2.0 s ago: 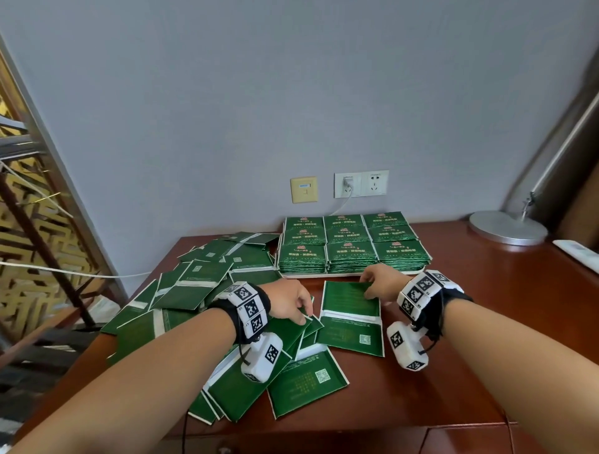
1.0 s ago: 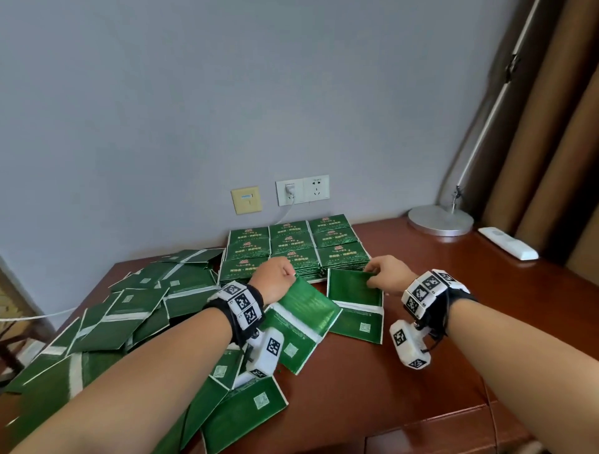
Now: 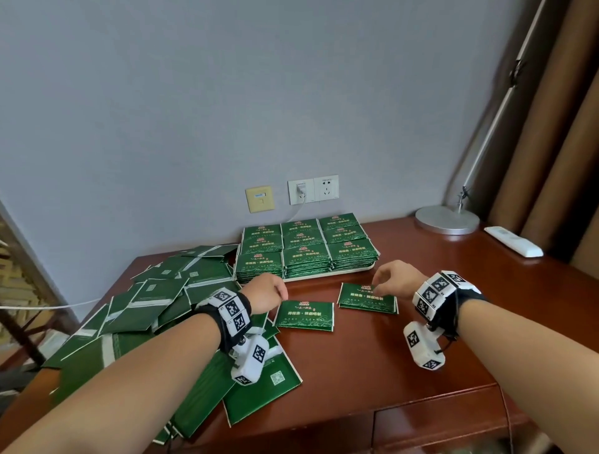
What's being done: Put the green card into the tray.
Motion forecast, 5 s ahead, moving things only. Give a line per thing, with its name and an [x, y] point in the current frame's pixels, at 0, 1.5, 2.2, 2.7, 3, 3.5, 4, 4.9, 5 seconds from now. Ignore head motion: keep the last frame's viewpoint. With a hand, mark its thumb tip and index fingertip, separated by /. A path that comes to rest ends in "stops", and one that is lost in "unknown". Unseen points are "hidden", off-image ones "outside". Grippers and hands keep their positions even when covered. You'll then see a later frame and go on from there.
green card: [367, 299] [351, 251] [345, 234] stops
green card: [305, 315] [280, 263] [262, 244] stops
green card: hidden hidden hidden hidden hidden hidden [231, 302] [215, 313] [216, 314]
left hand: [271, 299]/[286, 303] [265, 263]/[269, 248] [247, 255]/[249, 244] [271, 267]/[273, 257] [269, 267]/[274, 256] [270, 259]/[272, 248] [237, 272]/[241, 263] [189, 309]/[193, 300] [191, 308]/[195, 299]
right hand: [371, 293]/[373, 288] [369, 243]/[363, 227] [363, 241]/[362, 232] [344, 253]/[339, 241] [345, 253]/[339, 242] [342, 248]/[337, 235] [300, 257]/[297, 244] [243, 305]/[256, 301] [244, 305]/[255, 301]

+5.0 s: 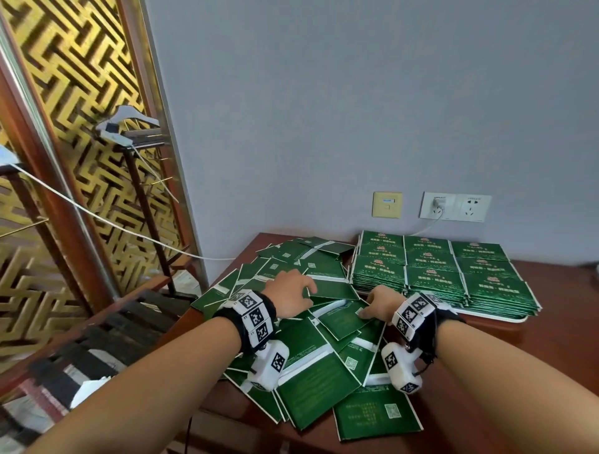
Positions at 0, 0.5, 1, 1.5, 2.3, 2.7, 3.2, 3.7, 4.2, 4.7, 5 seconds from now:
green card: [332, 314] [386, 322] [446, 335] [451, 340] [556, 362] [536, 374] [532, 372] [534, 300] [487, 250] [438, 236] [429, 241]
green card: [361, 348] [361, 348] [362, 344] [361, 345] [443, 327] [454, 350] [454, 347] [440, 284] [391, 239] [380, 230] [382, 236]
left hand: [313, 301]/[316, 293] [354, 314]/[359, 303] [381, 334]/[388, 316] [380, 322]/[383, 317] [440, 283]/[442, 281] [461, 332]/[450, 333] [455, 361]/[433, 338] [428, 277]/[426, 260] [379, 229]/[378, 218] [368, 222]/[370, 218] [368, 234]/[373, 231]
right hand: [359, 314]/[369, 313] [417, 308]/[413, 301] [472, 316]/[453, 299] [474, 323]/[460, 292] [554, 333]/[543, 317] [524, 348]/[526, 333] [537, 376]/[554, 368] [546, 293]/[546, 275] [501, 243]/[499, 232] [449, 236]/[450, 224] [442, 241]/[439, 228]

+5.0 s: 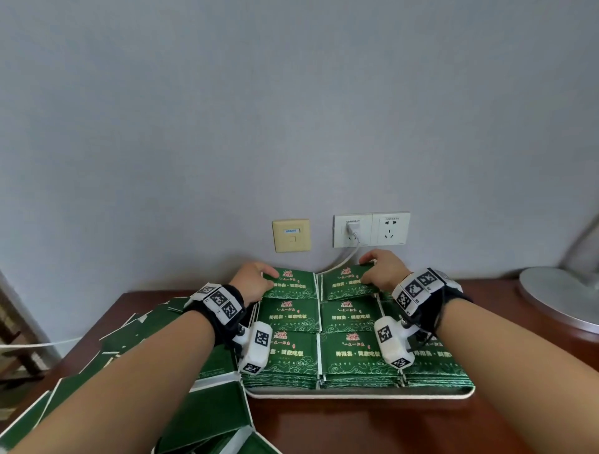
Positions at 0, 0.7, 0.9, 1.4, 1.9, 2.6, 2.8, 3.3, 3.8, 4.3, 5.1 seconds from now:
green card: hidden hidden hidden outside outside outside outside outside outside outside [466, 449]
green card: [208, 393] [208, 393] [208, 393] [208, 393] [216, 405] [222, 419] [253, 426] outside outside outside [364, 451]
left hand: [270, 283]/[277, 277] [263, 287]/[281, 276] [260, 286]/[276, 279] [194, 401]/[205, 376] outside/[202, 411] [205, 413]/[215, 394] [243, 425]/[253, 394] outside/[346, 428] outside/[308, 443] outside/[326, 429] [357, 429]/[370, 398]
right hand: [363, 282]/[358, 264] [364, 281]/[359, 263] [355, 285]/[352, 266] [288, 397]/[290, 373] outside/[280, 447] [323, 445]/[314, 437] [371, 452]/[353, 424] outside/[463, 434] outside/[407, 431] outside/[418, 448] outside/[451, 378]

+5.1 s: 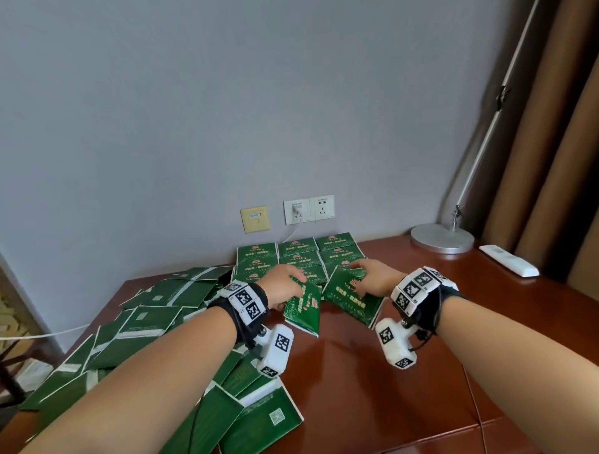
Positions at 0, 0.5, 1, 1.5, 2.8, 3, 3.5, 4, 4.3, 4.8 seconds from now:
green card: [353, 295] [358, 247] [347, 235] [341, 240] [333, 240] stops
green card: [303, 307] [310, 251] [294, 237] [298, 244] stops
green card: [236, 367] [236, 367] [236, 367] [236, 367] [236, 367] [236, 367] [236, 367] [236, 367] [236, 367] [225, 360]
left hand: [298, 295]/[305, 282] [300, 248]/[300, 243] [295, 244]/[288, 233] [290, 251]/[288, 239] [299, 255]/[301, 248] [300, 255]/[302, 246] [280, 255]/[284, 246] [207, 309]/[216, 296] [205, 349]/[212, 336] [212, 379]/[213, 370]
right hand: [361, 296]/[348, 269] [361, 242]/[366, 232] [356, 232]/[358, 219] [353, 239]/[349, 223] [336, 237]/[339, 239] [337, 235]/[340, 234] [319, 240]/[318, 230] [254, 298]/[256, 288] [246, 337]/[249, 328] [238, 346]/[249, 334]

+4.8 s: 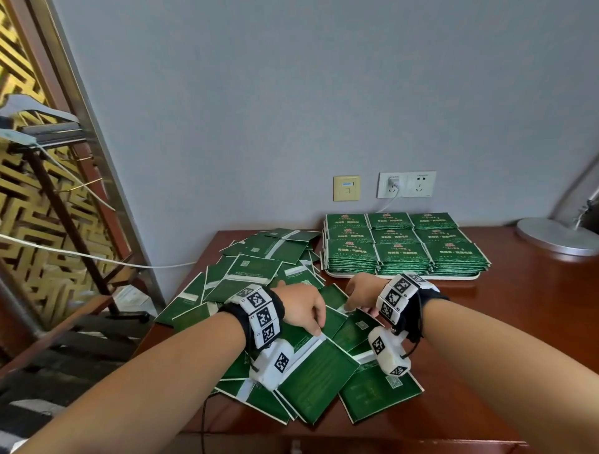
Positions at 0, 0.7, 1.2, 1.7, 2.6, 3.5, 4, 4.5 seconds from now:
green card: [348, 316] [354, 306] [414, 300] [479, 325] [480, 334] [492, 322] [488, 315] [482, 252]
green card: [304, 360] [313, 352] [371, 338] [427, 342] [415, 342] [419, 313] [418, 308] [418, 250]
left hand: [326, 332]/[323, 324] [330, 321]/[327, 320] [384, 302]/[381, 303] [438, 309]/[436, 304] [413, 323]/[393, 298] [427, 309]/[408, 293] [419, 312]/[407, 288] [407, 247]/[410, 233]
right hand: [345, 307]/[351, 298] [352, 297]/[353, 286] [430, 295]/[428, 285] [508, 318]/[499, 305] [484, 315]/[472, 294] [497, 315]/[495, 303] [503, 315]/[497, 294] [498, 244]/[494, 226]

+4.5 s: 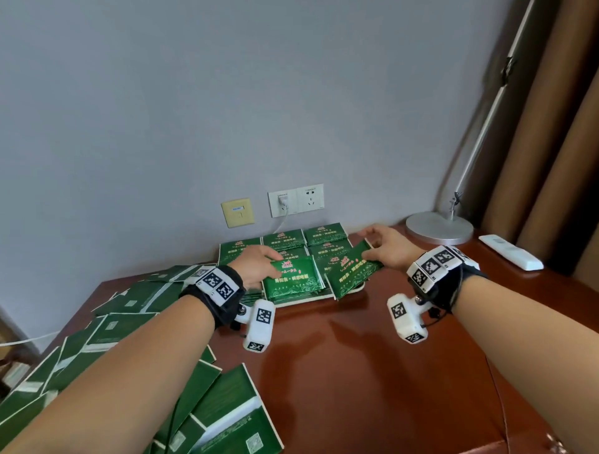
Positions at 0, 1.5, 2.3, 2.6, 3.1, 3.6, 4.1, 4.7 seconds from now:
green card: [353, 269] [330, 249] stops
green card: [293, 278] [294, 256] [285, 257] stops
green card: [234, 417] [234, 417] [234, 417] [234, 417] [234, 417] [230, 434] [226, 436] [313, 344]
green card: hidden hidden hidden [147, 445] [147, 445] [153, 434] [159, 429] [237, 367]
left hand: [281, 277]/[284, 262] [296, 262]/[300, 257] [276, 264]/[281, 258] [230, 299]/[238, 288] [195, 381]/[206, 356] [205, 392]/[217, 363] [214, 381]/[214, 368] [248, 314]/[249, 306]
right hand: [365, 259]/[360, 240] [336, 249]/[333, 246] [319, 250]/[315, 241] [274, 289]/[271, 279] [229, 375]/[229, 357] [230, 393]/[226, 367] [236, 396]/[235, 370] [318, 319]/[313, 304]

